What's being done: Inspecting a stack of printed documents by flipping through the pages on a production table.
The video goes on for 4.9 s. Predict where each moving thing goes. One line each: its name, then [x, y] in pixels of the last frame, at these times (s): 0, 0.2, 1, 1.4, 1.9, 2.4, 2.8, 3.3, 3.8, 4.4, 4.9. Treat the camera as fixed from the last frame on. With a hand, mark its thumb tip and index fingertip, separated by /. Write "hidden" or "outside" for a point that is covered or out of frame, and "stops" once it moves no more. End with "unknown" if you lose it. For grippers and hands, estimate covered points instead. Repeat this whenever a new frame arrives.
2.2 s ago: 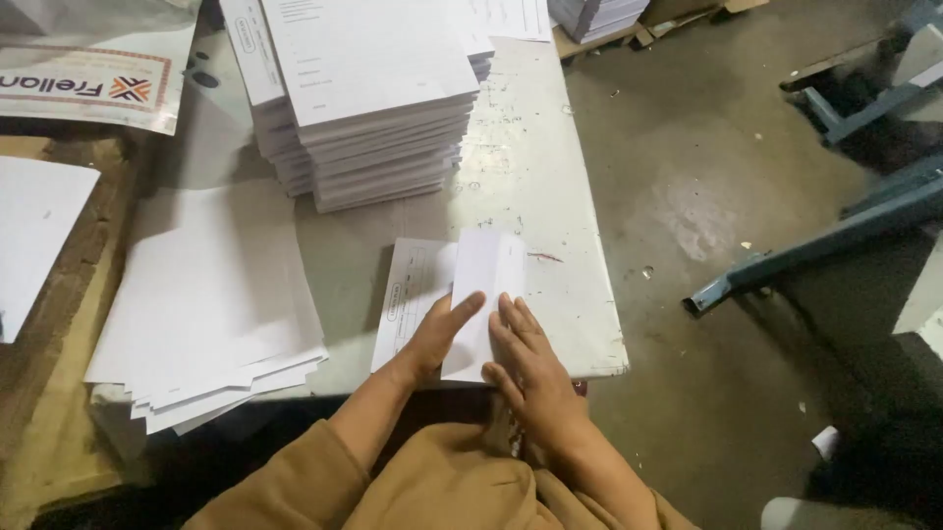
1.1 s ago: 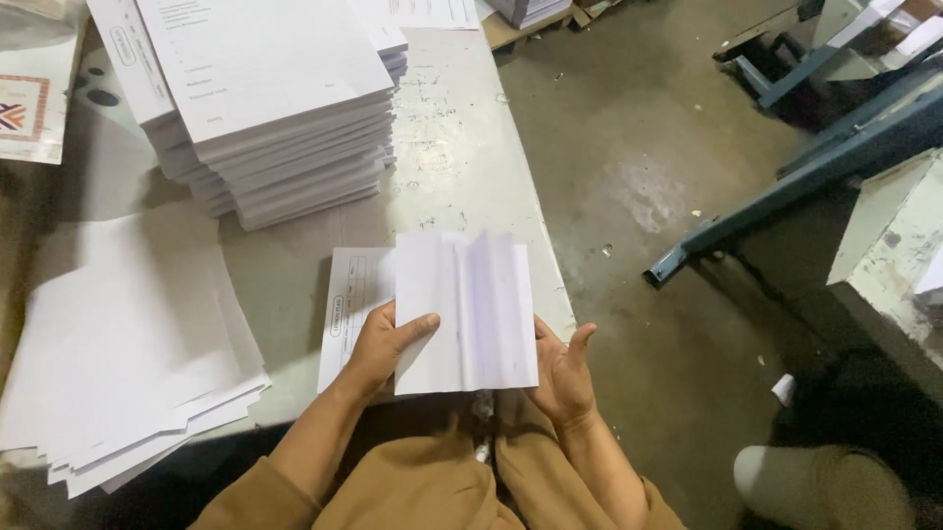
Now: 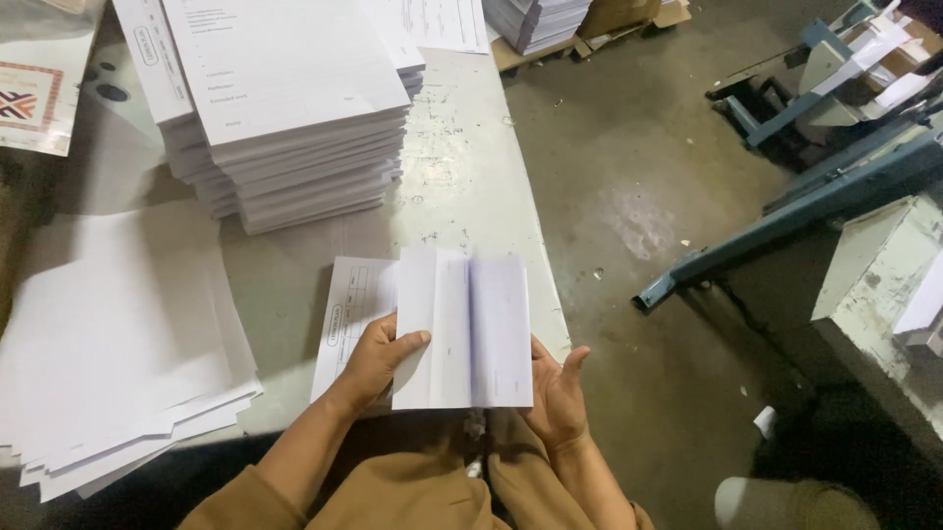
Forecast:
left hand: [427, 334]/[435, 326] [426, 334]/[435, 330] [428, 334]/[437, 332] [424, 331]/[432, 333] [430, 335]/[444, 323] [427, 333]/[418, 347] [428, 332]/[442, 332] [427, 331]/[425, 344] [432, 332]/[425, 344] [429, 331]/[432, 345] [432, 334]/[442, 349]

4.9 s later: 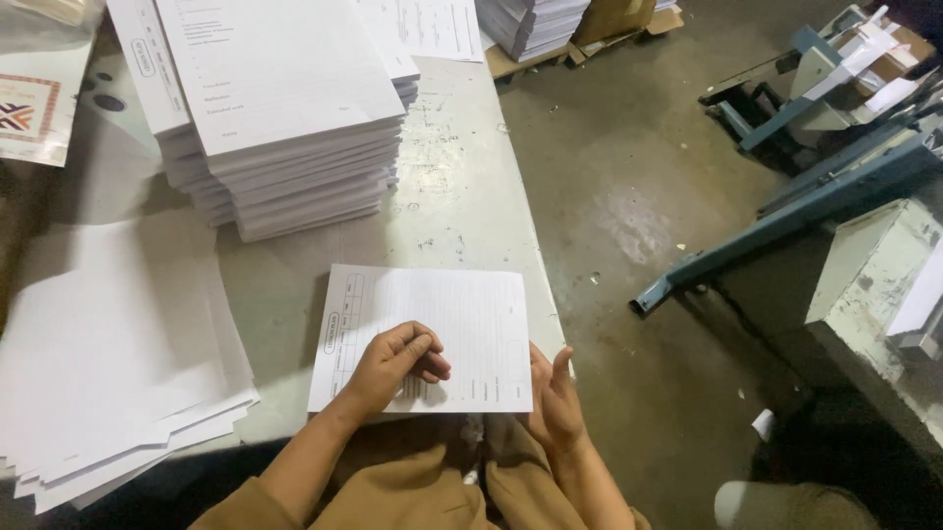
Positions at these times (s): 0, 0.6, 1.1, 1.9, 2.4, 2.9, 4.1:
small stack of printed white forms: [424, 339] [438, 346] [455, 356] [433, 339] [445, 347] [442, 332] [439, 332]
left hand: [429, 339]/[439, 354] [417, 383]/[420, 397] [434, 417]/[431, 409] [389, 391]/[363, 346] [404, 387]/[368, 360] [471, 358]/[462, 319] [463, 337]/[457, 331]
right hand: [566, 346]/[496, 326] [509, 348]/[516, 335] [506, 410]/[516, 405] [509, 408]/[519, 415] [505, 406]/[513, 389] [498, 389]/[502, 371] [516, 390]/[539, 409]

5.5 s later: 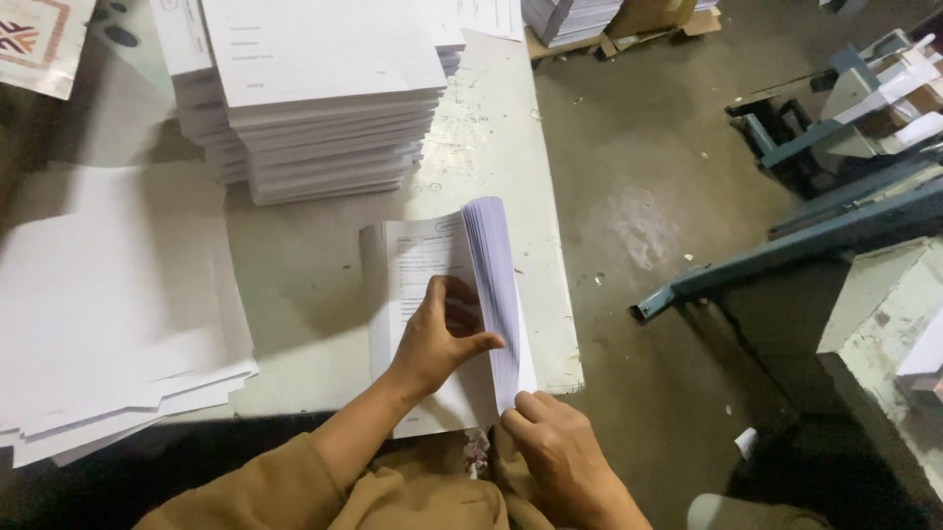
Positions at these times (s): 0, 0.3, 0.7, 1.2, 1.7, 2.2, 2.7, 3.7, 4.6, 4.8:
left hand: [505, 341]/[468, 299] [506, 347]/[463, 296] [501, 346]/[464, 298] [499, 340]/[463, 301] [498, 336]/[462, 300] [495, 336]/[462, 301] [477, 331]/[468, 292] [498, 330]/[467, 315] stops
right hand: [510, 443]/[526, 445] [504, 445]/[523, 445] [515, 440]/[522, 441] [517, 434]/[529, 443] [528, 413]/[530, 435] [525, 413]/[529, 435] [530, 415]/[528, 435] [515, 435]/[525, 442] [523, 416]/[528, 433] [522, 414]/[531, 435]

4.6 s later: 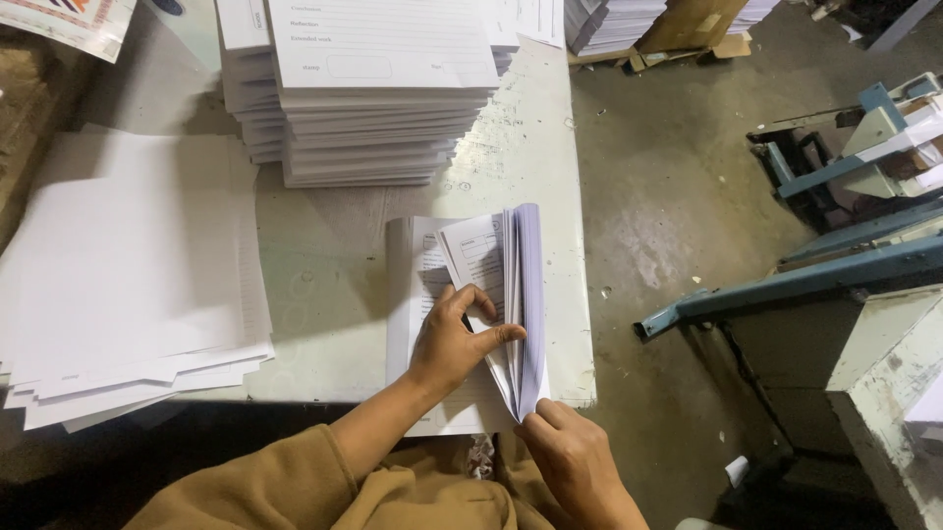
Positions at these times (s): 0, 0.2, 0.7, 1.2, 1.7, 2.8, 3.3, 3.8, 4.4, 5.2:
left hand: [523, 335]/[490, 319] [522, 334]/[491, 321] [505, 321]/[490, 322] [492, 319]/[511, 306] [534, 343]/[499, 316] [528, 333]/[499, 319] [499, 330]/[486, 256] [527, 346]/[499, 313] [525, 337]/[498, 312] [526, 338]/[499, 313]
right hand: [539, 427]/[543, 445] [539, 425]/[547, 447] [529, 424]/[556, 440] [531, 418]/[547, 439] [563, 459]/[550, 454] [551, 439]/[546, 450] [548, 441]/[548, 453] [551, 443]/[536, 453] [544, 451]/[551, 455] [542, 429]/[553, 453]

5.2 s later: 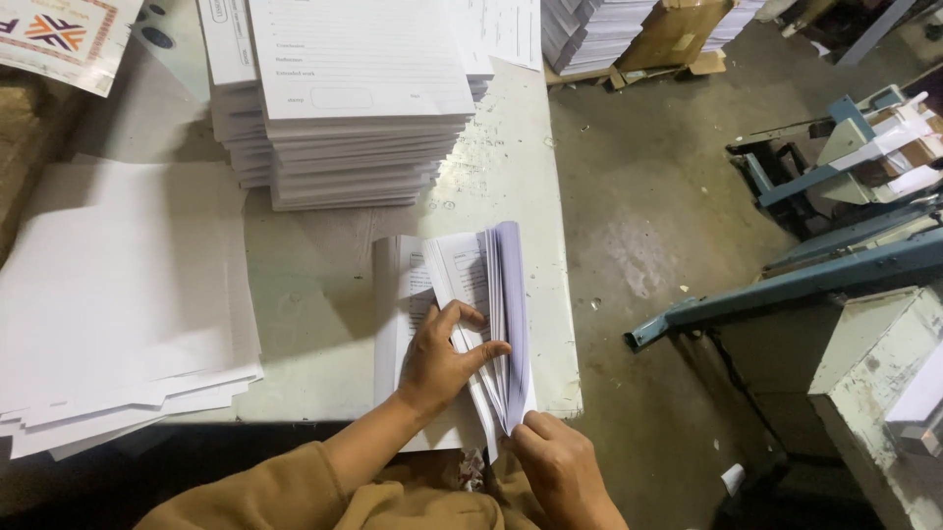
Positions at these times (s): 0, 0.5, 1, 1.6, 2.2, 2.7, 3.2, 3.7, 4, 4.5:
left hand: [507, 349]/[481, 326] [507, 347]/[481, 325] [496, 339]/[476, 325] [493, 335]/[492, 320] [509, 347]/[482, 328] [501, 339]/[476, 319] [497, 345]/[481, 314] [504, 344]/[480, 318] [504, 341]/[479, 319] [500, 337]/[478, 317]
right hand: [527, 438]/[537, 461] [520, 432]/[542, 456] [514, 434]/[537, 451] [501, 453]/[532, 460] [511, 455]/[533, 464] [502, 461]/[532, 464] [515, 458]/[524, 465] [502, 456]/[526, 465] [522, 448]/[532, 464] [520, 445]/[534, 461]

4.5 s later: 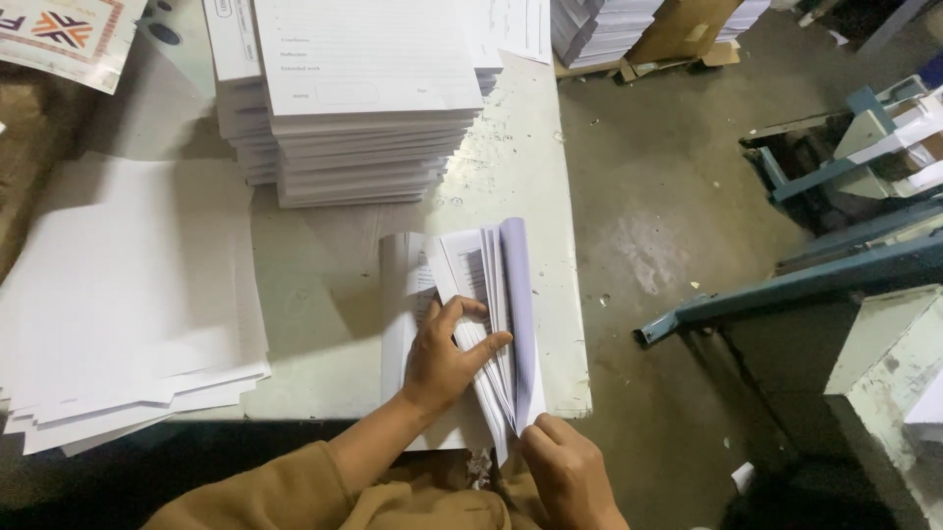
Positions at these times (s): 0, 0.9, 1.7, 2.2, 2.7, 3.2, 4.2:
left hand: [507, 338]/[484, 317] [491, 333]/[477, 338] [506, 344]/[490, 320] [512, 345]/[485, 326] [511, 343]/[485, 326] [500, 336]/[481, 327] [512, 343]/[486, 310]
right hand: [527, 447]/[540, 463] [528, 445]/[542, 460] [491, 472]/[531, 469] [518, 461]/[536, 468] [517, 451]/[534, 464] [524, 453]/[540, 465] [510, 454]/[532, 469]

